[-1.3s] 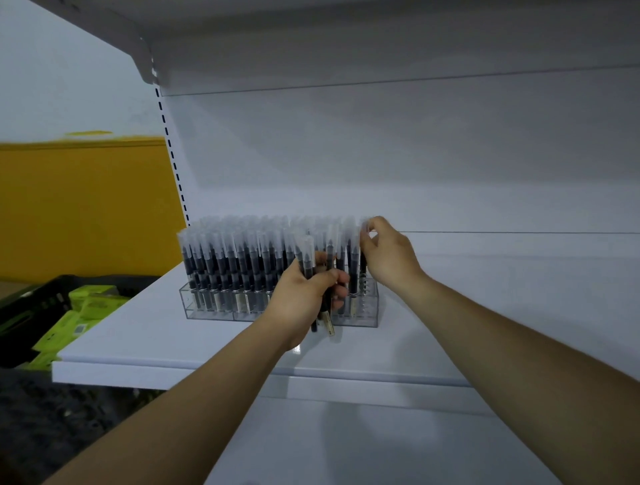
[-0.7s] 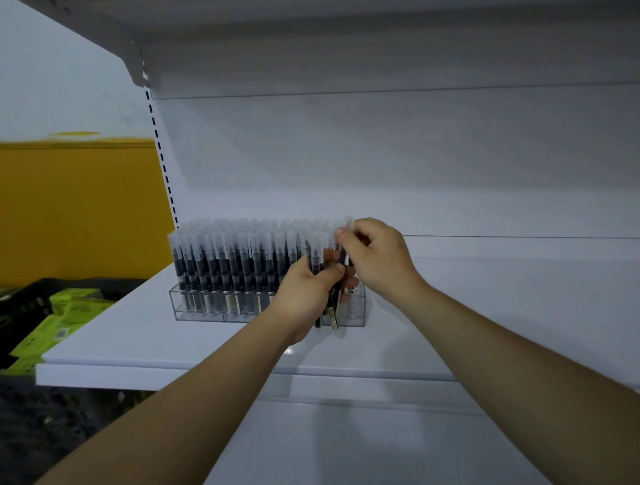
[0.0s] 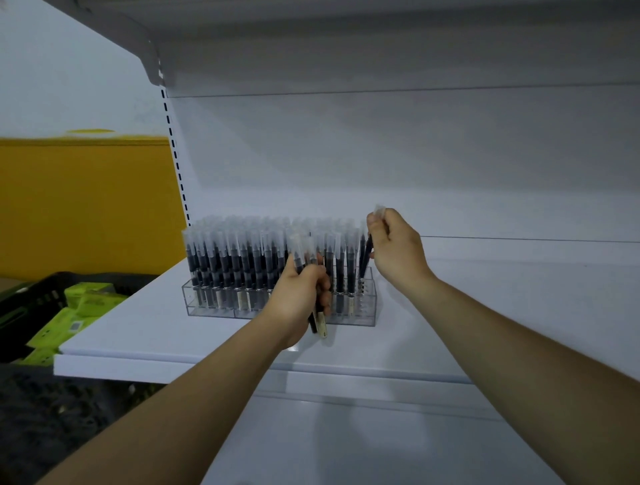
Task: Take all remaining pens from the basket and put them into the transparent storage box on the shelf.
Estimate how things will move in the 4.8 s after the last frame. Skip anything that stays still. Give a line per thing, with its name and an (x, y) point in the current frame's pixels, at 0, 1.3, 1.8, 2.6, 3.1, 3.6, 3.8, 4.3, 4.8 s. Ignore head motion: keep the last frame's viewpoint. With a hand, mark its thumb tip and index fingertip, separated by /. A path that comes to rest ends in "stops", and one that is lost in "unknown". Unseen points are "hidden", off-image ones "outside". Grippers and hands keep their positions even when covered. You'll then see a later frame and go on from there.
black pen with clear cap: hidden hidden hidden (325, 278) (357, 246) (369, 255) (365, 258) (361, 268) hidden
black pen with clear cap: (305, 283) (310, 280) (307, 284) (312, 286) (312, 285) (312, 286) (317, 286) (323, 289) (340, 297)
left hand: (322, 270)/(323, 259) (325, 260)/(340, 260) (317, 274)/(313, 263) (324, 270)/(331, 260) (328, 266)/(338, 259) (313, 278)/(328, 267) (322, 278)/(332, 266) (322, 283)/(325, 267) (341, 290)/(344, 275)
right hand: (373, 213)/(373, 232) (385, 200)/(383, 204) (378, 208)/(378, 208) (372, 225)/(369, 218) (369, 200)/(368, 203) (376, 213)/(374, 209) (368, 223)/(368, 219) (366, 233)/(375, 231) (337, 252)/(339, 265)

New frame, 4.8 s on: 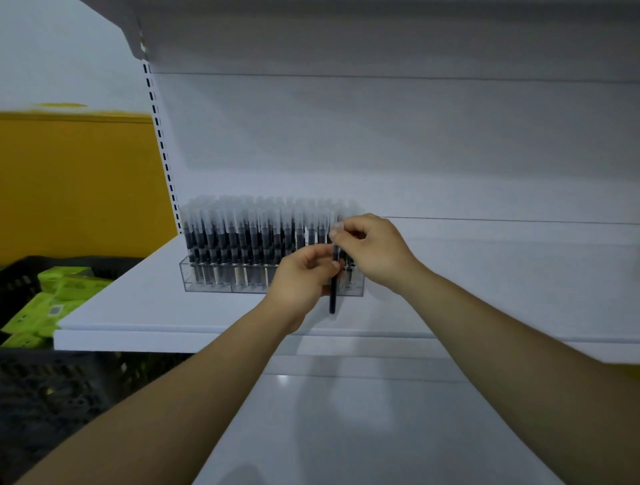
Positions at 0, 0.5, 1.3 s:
black pen with clear cap: (335, 268) (368, 225) (356, 245)
left hand: (336, 262)/(339, 248) (329, 262)/(331, 248) (333, 322)/(327, 298)
right hand: (333, 227)/(334, 240) (376, 184)/(373, 190) (358, 211)/(358, 213)

